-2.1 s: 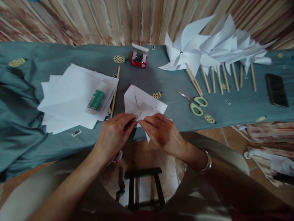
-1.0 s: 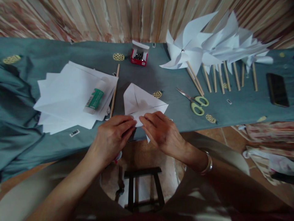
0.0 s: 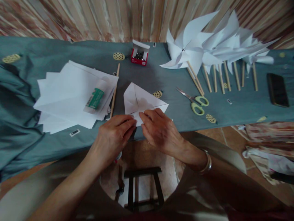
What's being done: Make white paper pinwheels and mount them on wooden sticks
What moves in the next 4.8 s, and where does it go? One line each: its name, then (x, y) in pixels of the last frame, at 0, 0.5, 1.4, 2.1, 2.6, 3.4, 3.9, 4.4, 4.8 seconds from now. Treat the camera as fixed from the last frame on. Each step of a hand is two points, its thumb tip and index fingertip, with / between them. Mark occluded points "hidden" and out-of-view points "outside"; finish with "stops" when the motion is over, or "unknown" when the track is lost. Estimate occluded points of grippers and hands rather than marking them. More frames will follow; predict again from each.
left hand: (134, 125)/(137, 123) (135, 125)/(137, 122) (135, 125)/(138, 124) (139, 125)/(141, 123) (140, 124)/(142, 122) (136, 123)/(141, 119) (128, 118)/(134, 114) (124, 110)/(135, 101) (147, 135)/(151, 129)
right hand: (143, 124)/(139, 118) (143, 123)/(139, 117) (143, 121)/(140, 119) (143, 114)/(140, 115) (164, 104)/(157, 96) (157, 102)/(156, 96) (157, 107)/(154, 99) (167, 131)/(161, 123) (165, 128)/(152, 122)

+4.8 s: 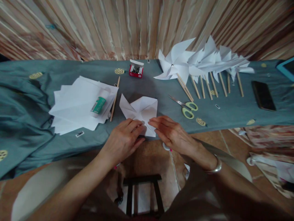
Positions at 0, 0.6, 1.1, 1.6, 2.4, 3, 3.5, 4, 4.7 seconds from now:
left hand: (142, 136)/(145, 131) (137, 131)/(140, 129) (136, 128)/(139, 122) (136, 136)/(142, 127) (136, 134)/(140, 127) stops
right hand: (157, 129)/(146, 125) (152, 134)/(147, 125) (145, 122)/(143, 119) (146, 121)/(144, 119) (145, 121)/(144, 119) (145, 121)/(144, 119) (145, 121)/(144, 120) (144, 120)/(143, 121) (143, 120)/(142, 121)

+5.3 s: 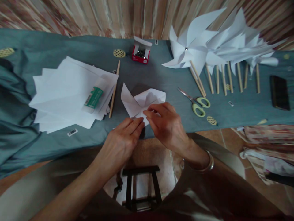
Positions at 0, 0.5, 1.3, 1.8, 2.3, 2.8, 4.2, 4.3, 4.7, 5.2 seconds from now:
white folded paper pinwheel: (143, 109) (143, 109) (142, 109) (144, 108) (146, 106) (148, 108) (158, 112) (159, 111) (159, 110) (155, 110)
left hand: (138, 132)/(145, 125) (138, 131)/(144, 125) (140, 130)/(145, 124) (137, 127)/(143, 122) (135, 121)/(141, 115) (133, 117)/(141, 112) (164, 130)/(165, 126) (165, 132)/(166, 128) (164, 129)/(163, 127) (160, 130)/(161, 127)
right hand: (149, 117)/(143, 117) (148, 118)/(142, 115) (159, 108)/(147, 101) (166, 99)/(161, 88) (176, 108)/(172, 94) (169, 102)/(165, 91) (181, 132)/(170, 121) (180, 132)/(170, 120) (179, 130)/(170, 120) (169, 118)/(164, 117)

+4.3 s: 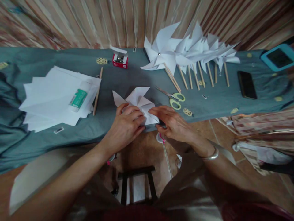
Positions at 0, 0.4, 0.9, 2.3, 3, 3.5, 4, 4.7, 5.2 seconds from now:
white folded paper pinwheel: (137, 107) (137, 106) (133, 106) (132, 106) (133, 106) (133, 105) (134, 104) (133, 102) (132, 105)
left hand: (144, 125)/(145, 121) (142, 122)/(142, 121) (138, 123)/(140, 121) (131, 118)/(138, 115) (135, 118)/(140, 115) (137, 117)/(140, 115) (136, 117)/(141, 113) (133, 116)/(139, 114) (126, 119)/(139, 112)
right hand: (158, 124)/(148, 114) (156, 122)/(148, 114) (146, 113)/(143, 112) (142, 111)/(140, 110) (142, 111)/(140, 110) (141, 111)/(140, 111) (150, 105)/(145, 104) (142, 110)/(134, 110) (143, 111)/(133, 109)

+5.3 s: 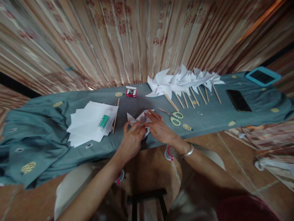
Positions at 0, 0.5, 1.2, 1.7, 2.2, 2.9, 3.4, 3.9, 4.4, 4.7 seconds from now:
left hand: (138, 134)/(147, 130) (127, 120)/(136, 110) (123, 111)/(129, 101) (123, 111)/(129, 100) (123, 111)/(129, 101) (124, 110)/(129, 100) (127, 112)/(132, 102) (128, 111)/(133, 103) (128, 114)/(133, 103) (131, 115)/(135, 104)
right hand: (151, 128)/(143, 127) (148, 130)/(143, 128) (145, 130)/(141, 128) (146, 130)/(138, 126) (148, 129)/(142, 128) (155, 122)/(144, 119) (146, 109)/(142, 109) (132, 93)/(133, 93) stops

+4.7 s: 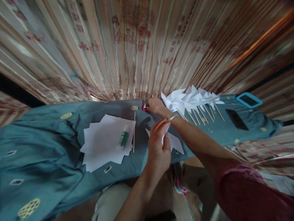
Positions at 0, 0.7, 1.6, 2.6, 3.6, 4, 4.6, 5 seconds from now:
white folded paper pinwheel: (168, 140) (168, 140) (168, 140) (168, 140) (167, 136) (167, 131) (173, 132) (173, 133)
small metal thumbtack: hidden hidden (173, 127) (182, 136) (183, 136) (183, 136) (176, 133) (176, 133)
left hand: (166, 135)/(172, 124) (171, 134)/(178, 123) (173, 130)/(172, 128) (156, 143)/(150, 140) (171, 141)/(162, 133) (172, 137)/(164, 132) (180, 139)/(172, 134) (180, 141)/(173, 134)
right hand: (148, 107)/(148, 105) (148, 107)/(148, 108) (174, 127)/(172, 130) (183, 138)/(181, 136) (184, 138)/(182, 137) (183, 137)/(182, 137) (178, 135)/(176, 135) (178, 134)/(175, 135)

